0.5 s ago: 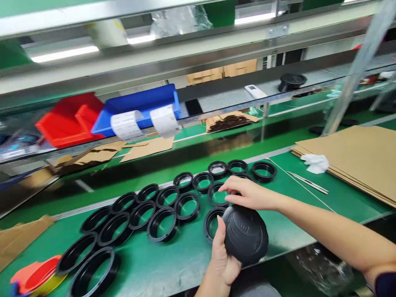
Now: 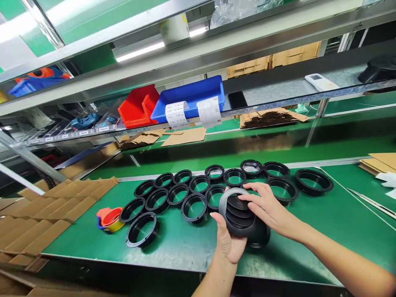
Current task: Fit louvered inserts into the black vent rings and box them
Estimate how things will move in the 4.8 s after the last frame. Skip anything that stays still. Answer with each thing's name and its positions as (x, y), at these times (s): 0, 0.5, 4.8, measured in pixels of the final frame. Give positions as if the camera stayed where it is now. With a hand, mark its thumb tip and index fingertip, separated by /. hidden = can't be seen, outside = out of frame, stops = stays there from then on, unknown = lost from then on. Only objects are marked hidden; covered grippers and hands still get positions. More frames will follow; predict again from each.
left hand: (215, 213)/(229, 193) (212, 203)/(234, 188) unknown
right hand: (249, 205)/(238, 200) (264, 197)/(249, 191) (205, 265)/(201, 261)

